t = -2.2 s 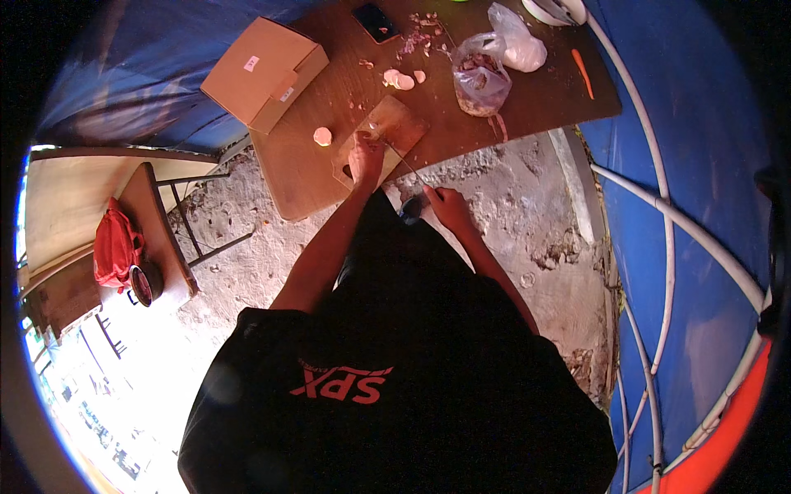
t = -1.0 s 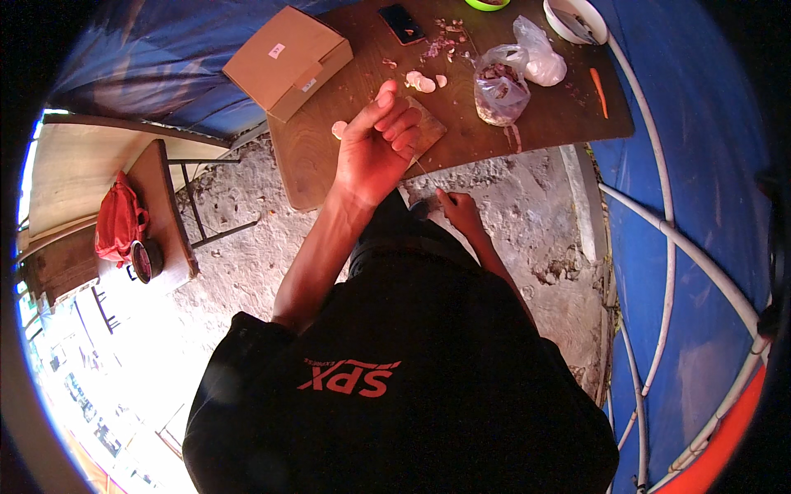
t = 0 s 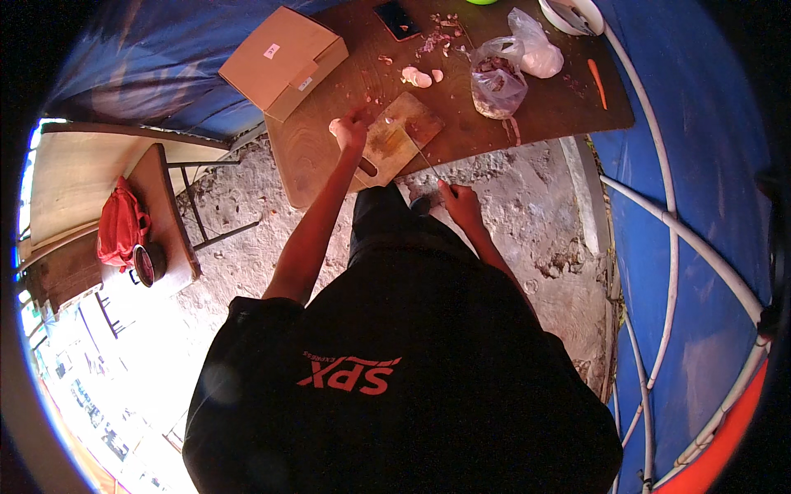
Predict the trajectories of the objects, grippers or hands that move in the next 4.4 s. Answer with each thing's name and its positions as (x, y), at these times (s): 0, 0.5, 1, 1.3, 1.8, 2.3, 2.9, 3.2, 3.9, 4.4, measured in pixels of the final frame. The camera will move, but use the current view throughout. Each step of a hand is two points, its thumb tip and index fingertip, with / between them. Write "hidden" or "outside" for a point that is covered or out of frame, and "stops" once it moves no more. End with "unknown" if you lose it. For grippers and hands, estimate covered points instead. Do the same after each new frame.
kitchen knife with black handle: (429, 164) (433, 168) (430, 167) (428, 170) (425, 173) (422, 171) (415, 168) (408, 158) (403, 154) (401, 151)
small shallot piece: (391, 121) (395, 133) (399, 144) (396, 143) (397, 142) hidden hidden hidden (390, 147) (391, 146)
left hand: (371, 118)/(366, 108) (386, 119)/(390, 108) (397, 136)/(387, 127) (397, 140)/(389, 132) (397, 141)/(391, 138) (394, 141)/(391, 135) (396, 146)/(392, 141) (395, 146)/(392, 139) stops
right hand: (441, 182)/(449, 199) (443, 186)/(450, 205) (440, 186)/(445, 203) (438, 187)/(440, 200) (434, 190)/(440, 204) (432, 190)/(440, 206) (425, 192)/(433, 204) (415, 181)/(419, 197) (412, 176)/(418, 194) (409, 173)/(417, 192)

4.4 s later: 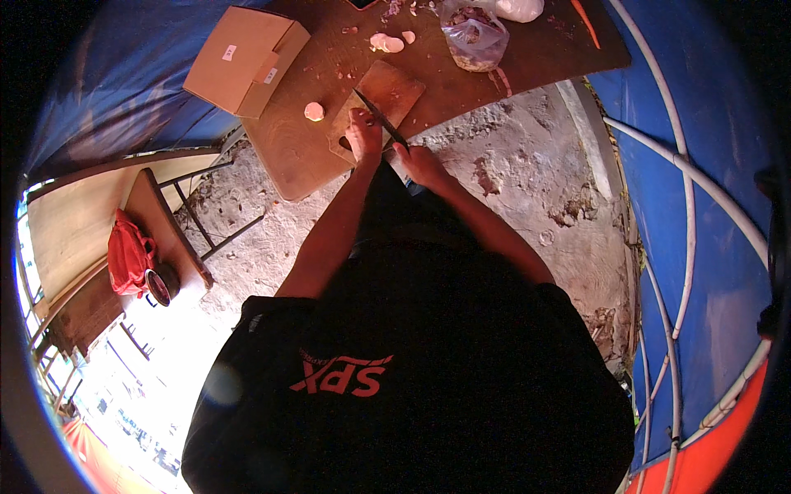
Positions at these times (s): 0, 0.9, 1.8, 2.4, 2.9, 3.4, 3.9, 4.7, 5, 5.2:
kitchen knife with black handle: (384, 122) (387, 122) (392, 114) (394, 124) (385, 114) (383, 113) (382, 113) (382, 113) (378, 109) (376, 103)
left hand: (373, 117)/(365, 111) (372, 116)/(366, 113) (375, 116)/(367, 112) (379, 117)/(368, 114) (379, 117)/(370, 113) (378, 117)/(368, 113) (379, 120)/(373, 116) (381, 122)/(371, 118) (380, 122)/(371, 117) (383, 133)/(376, 119)
right hand: (396, 144)/(409, 161) (398, 146)/(409, 165) (404, 133)/(415, 122) (408, 146)/(419, 149) (399, 136)/(409, 140) (397, 135)/(406, 137) (395, 136)/(404, 140) (398, 141)/(408, 145) (392, 136)/(402, 140) (391, 124)/(403, 124)

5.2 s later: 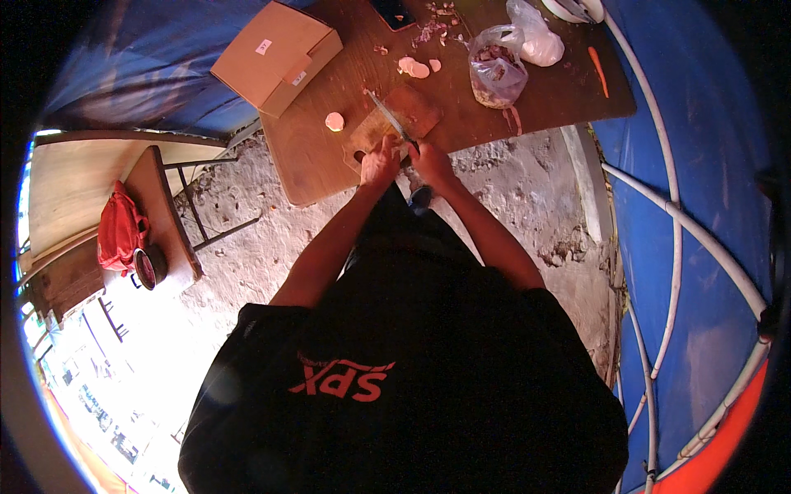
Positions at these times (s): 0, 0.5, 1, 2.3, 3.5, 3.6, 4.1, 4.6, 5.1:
kitchen knife with black handle: (395, 123) (401, 158) (417, 138) (427, 145) outside outside outside outside outside
wooden cutting board: (392, 130) (392, 130) (392, 130) (389, 146) outside outside outside outside outside
left hand: (397, 153)/(393, 139) (381, 173)/(385, 160) (362, 167)/(344, 155) (364, 161)/(375, 147) outside outside outside outside outside
right hand: (407, 145)/(417, 147) (429, 181)/(426, 167) (438, 160)/(438, 147) (438, 172)/(443, 156) outside outside outside outside outside

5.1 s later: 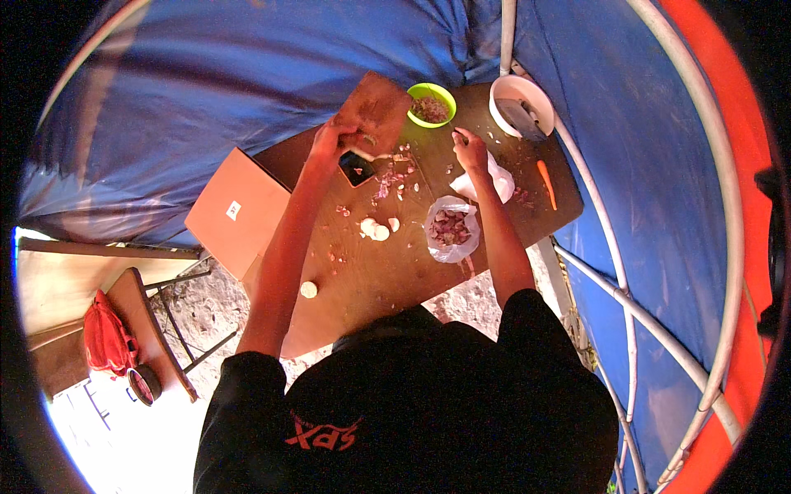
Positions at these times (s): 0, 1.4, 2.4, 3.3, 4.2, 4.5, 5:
kitchen knife with black handle: (454, 130) (400, 319) (398, 306) (396, 290) (390, 303) (407, 326) (397, 329)
wooden cutting board: (372, 116) (373, 288) stops
whole purple shallot: hidden hidden hidden hidden (353, 196) (362, 283) (357, 282)
left hand: (352, 127)/(354, 114) (345, 301)/(323, 275) (344, 284)/(336, 270) (390, 159)/(379, 146) (344, 203)/(347, 185) (361, 280)/(361, 268) (358, 291)/(357, 281)
right hand: (452, 135)/(457, 131) (404, 344)/(414, 352) (403, 313)/(411, 308) (390, 303)/(408, 296) (383, 310)/(403, 307) (408, 342)/(420, 339) (401, 349)/(408, 345)

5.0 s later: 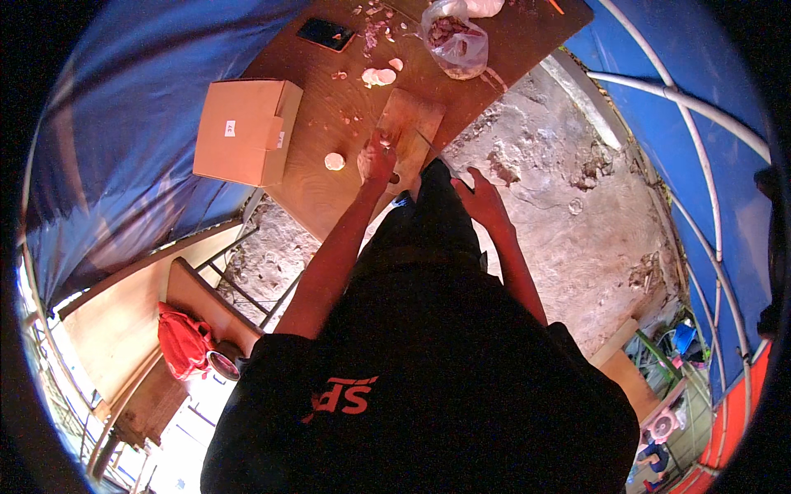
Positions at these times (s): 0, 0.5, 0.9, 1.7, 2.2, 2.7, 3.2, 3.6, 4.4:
kitchen knife with black handle: (442, 159) (419, 167) (419, 168) (423, 161) (390, 125) (400, 142) stops
whole purple shallot: (384, 137) (380, 143) (385, 146) (385, 143) (326, 145) (321, 166) (365, 154) (373, 105) (362, 91)
left hand: (390, 147)/(384, 136) (385, 147)/(376, 134) (385, 149)/(382, 141) (389, 148)/(379, 133) (330, 153)/(299, 148) (327, 179)/(282, 173) (369, 165)/(323, 150) (360, 114)/(339, 105) (357, 110)/(328, 92)
right hand: (455, 180)/(463, 177) (435, 182)/(432, 183) (435, 183)/(433, 180) (442, 177)/(447, 173) (408, 154)/(411, 128) (335, 166)/(327, 149) (377, 150)/(371, 139) (403, 104)/(394, 95) (396, 43)/(383, 24)

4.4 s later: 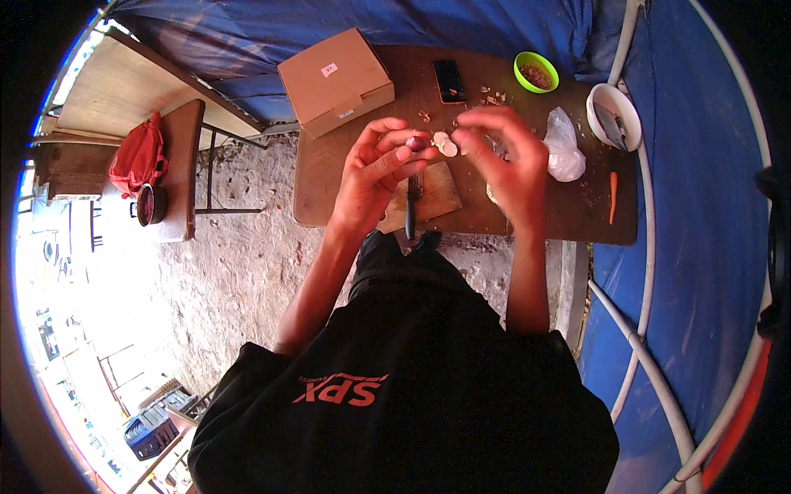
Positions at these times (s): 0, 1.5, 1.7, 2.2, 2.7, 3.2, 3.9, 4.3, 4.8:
whole purple shallot: (417, 143) (337, 126) (340, 109) (332, 119) (340, 117) (337, 122) (326, 123) (325, 111) (331, 113)
left hand: (402, 150)/(400, 124) (322, 117)/(327, 104) (318, 110)/(326, 99) (317, 113)/(328, 95) (328, 113)/(342, 94) (327, 118)/(339, 92) (316, 115)/(322, 94) (307, 106)/(317, 92) (312, 109)/(322, 93)
right hand: (465, 138)/(471, 119) (345, 157)/(352, 154) (386, 147)/(395, 142) (343, 135)/(350, 110) (331, 138)/(332, 119) (327, 138)/(331, 124) (320, 139)/(324, 128) (324, 140)/(336, 134) (344, 134)/(359, 107)

